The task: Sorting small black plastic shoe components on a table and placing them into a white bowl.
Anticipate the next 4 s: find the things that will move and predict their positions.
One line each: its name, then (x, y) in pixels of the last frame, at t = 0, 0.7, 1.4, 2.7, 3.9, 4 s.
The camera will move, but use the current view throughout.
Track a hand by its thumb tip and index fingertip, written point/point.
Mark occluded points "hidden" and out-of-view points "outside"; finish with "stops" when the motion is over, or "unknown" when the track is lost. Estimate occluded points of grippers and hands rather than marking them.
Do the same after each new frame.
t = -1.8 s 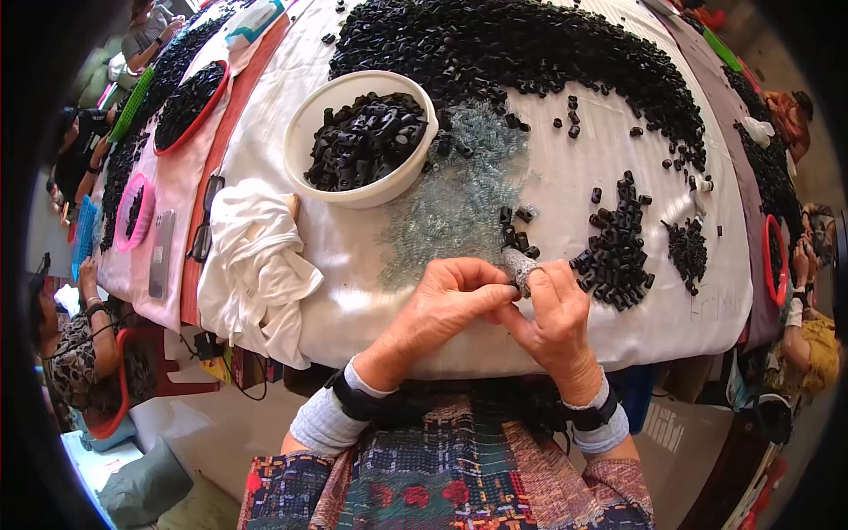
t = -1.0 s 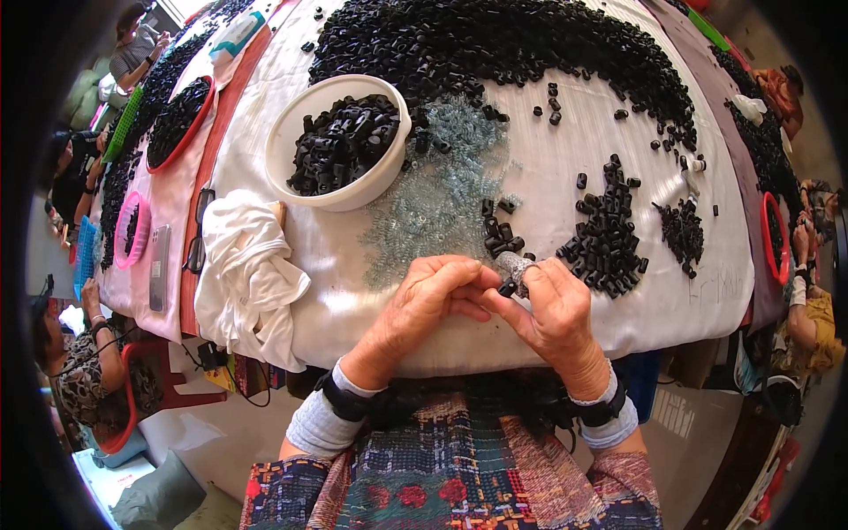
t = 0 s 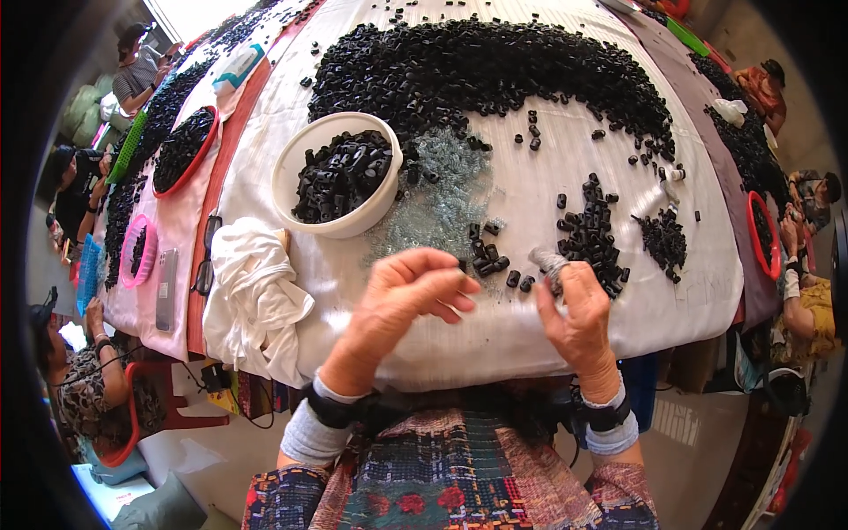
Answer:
left hand: (451, 270)/(458, 267) (328, 180)/(340, 175) (445, 283)/(451, 277) (459, 298)/(465, 293) stops
right hand: (539, 290)/(550, 273) (501, 261)/(496, 236) (510, 274)/(497, 252) (557, 261)/(557, 237) (490, 293)/(493, 269) (485, 299)/(488, 275)

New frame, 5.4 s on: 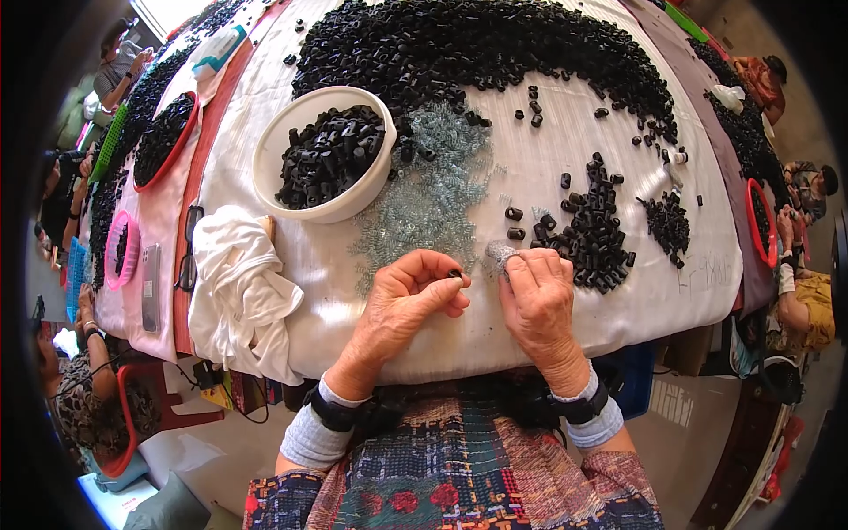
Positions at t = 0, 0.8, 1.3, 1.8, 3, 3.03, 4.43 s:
small black plastic plunger: (454, 276) (443, 282) (442, 279) (441, 276) (475, 284) (475, 284) (456, 285)
left hand: (455, 281)/(459, 266) (469, 284)/(468, 281) (469, 280)/(468, 286) (456, 275)/(462, 261) (476, 298)/(473, 282) (475, 297)/(473, 281) (459, 295)/(456, 283)
right hand: (509, 278)/(512, 263) (482, 286)/(487, 261) (487, 279)/(490, 258) (510, 276)/(515, 257) (505, 290)/(505, 269) (508, 286)/(510, 266) (526, 281)/(526, 261)

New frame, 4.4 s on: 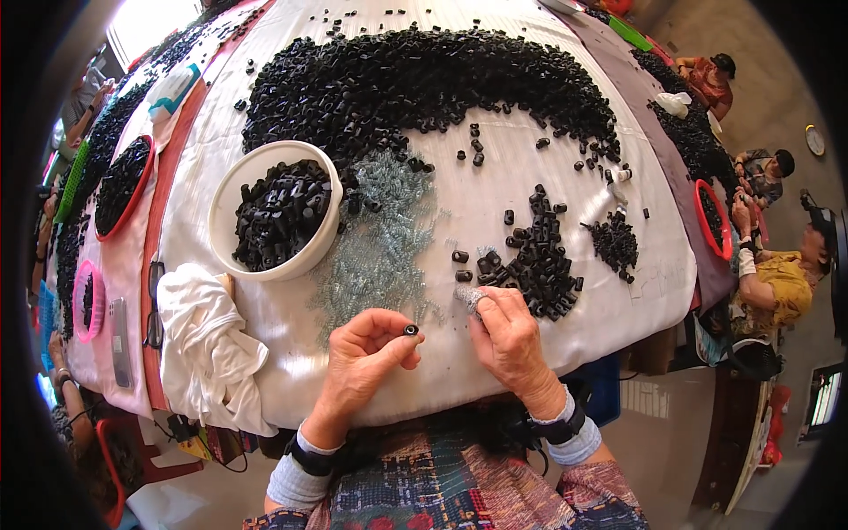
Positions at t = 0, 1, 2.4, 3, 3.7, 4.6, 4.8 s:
left hand: (414, 339)/(410, 328) (405, 341)/(406, 328) (406, 338)/(409, 326) (396, 335)/(398, 321) (398, 336)/(398, 323) unknown
right hand: (478, 317)/(476, 299) (505, 200)/(499, 178) (469, 261)/(466, 232) (473, 317)/(475, 299) (488, 316)/(479, 291) (479, 306)/(470, 287) (479, 327)/(469, 305)

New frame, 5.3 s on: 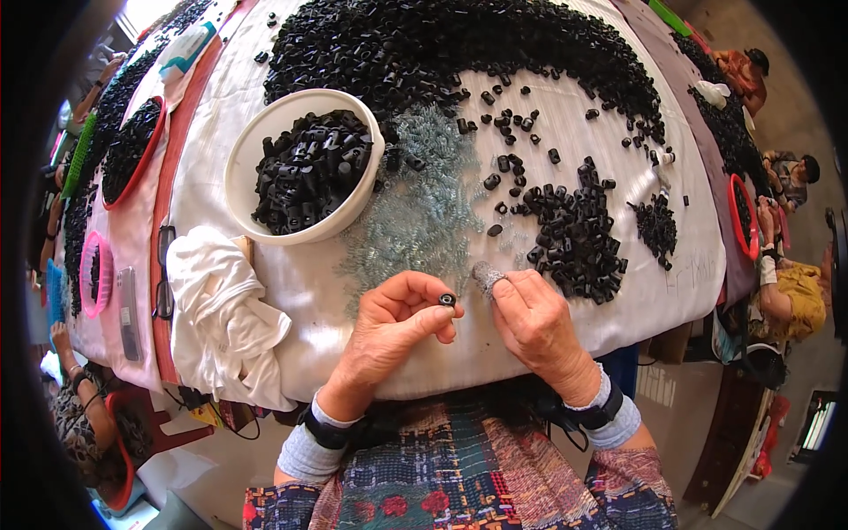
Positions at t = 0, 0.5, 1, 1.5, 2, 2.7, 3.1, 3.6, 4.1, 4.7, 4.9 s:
small black plastic plunger: (447, 299) (462, 304) (466, 305) (464, 305) (462, 305) hidden hidden hidden hidden hidden hidden
black plastic cap: (489, 295) (476, 293) (473, 297) (471, 301) (466, 301) (470, 314) (467, 314) (470, 324) hidden hidden hidden
left hand: (446, 310)/(448, 295) (462, 315)/(459, 302) (471, 318)/(466, 305) (471, 314)/(466, 306) (462, 312)/(462, 308) (462, 310)/(464, 306) (455, 304)/(460, 308) (467, 328)/(462, 327) (288, 177)/(302, 172) (457, 302)/(453, 286) (460, 309)/(458, 296)
right hand: (502, 306)/(497, 284) (483, 298)/(490, 267) (483, 301)/(489, 279) (482, 308)/(490, 295) (459, 333)/(482, 291) (467, 320)/(487, 305) (461, 323)/(483, 310) (468, 336)/(480, 312) (502, 233)/(496, 214) (485, 291)/(481, 262) (477, 305)/(480, 276)

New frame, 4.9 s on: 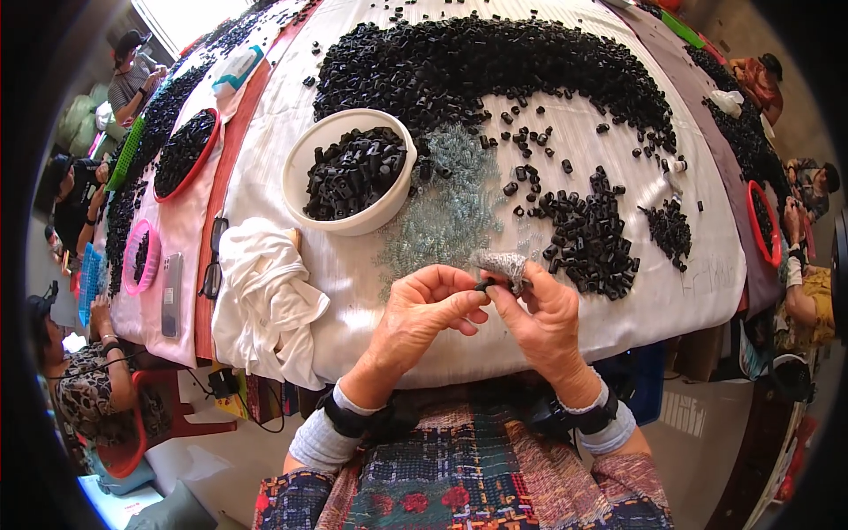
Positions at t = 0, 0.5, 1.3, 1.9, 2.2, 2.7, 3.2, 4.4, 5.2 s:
small black plastic plunger: (482, 285) (449, 306) (471, 304) (497, 298) (502, 302) (501, 305) (501, 305) (488, 309) (490, 315)
left hand: (476, 293)/(475, 285) (435, 299)/(440, 293) (468, 312)/(473, 298) (496, 308)/(494, 296) (499, 311)/(498, 298) (499, 315)/(497, 301) (500, 315)/(498, 301) (487, 318)/(488, 305) (484, 324)/(489, 312)
right hand: (492, 292)/(493, 265) (554, 288)/(554, 267) (545, 284)/(539, 266) (535, 278)/(544, 250) (516, 300)/(524, 267) (520, 301)/(528, 271) (515, 307)/(526, 290) (555, 295)/(555, 272) (533, 272)/(526, 251)

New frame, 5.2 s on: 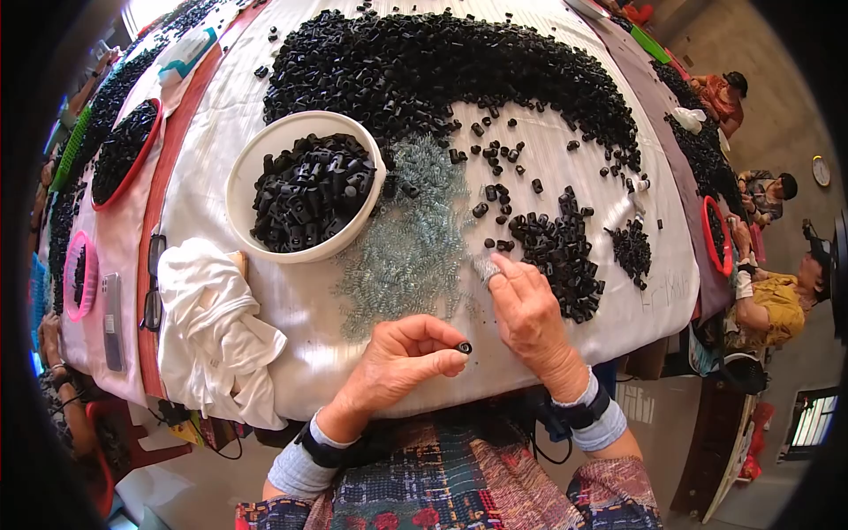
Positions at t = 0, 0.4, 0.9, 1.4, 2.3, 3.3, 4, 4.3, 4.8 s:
black plastic cap: (489, 244) (489, 244) (484, 277) (479, 315) (476, 338) (466, 330) (467, 337) stops
left hand: (458, 357)/(462, 343) (462, 363)/(465, 347) (462, 366)/(467, 349) (463, 344)/(462, 330) (466, 349)/(461, 333) (458, 338)/(456, 334) (457, 336)/(461, 330) (453, 331)/(457, 333) (459, 336)/(460, 337)
right hand: (501, 296)/(495, 275) (516, 279)/(508, 254) (497, 265)/(489, 245) (492, 316)/(493, 292) (485, 339)/(492, 327) (468, 354)/(481, 326) (461, 339)/(481, 329) (454, 346)/(479, 333) (457, 346)/(480, 331)

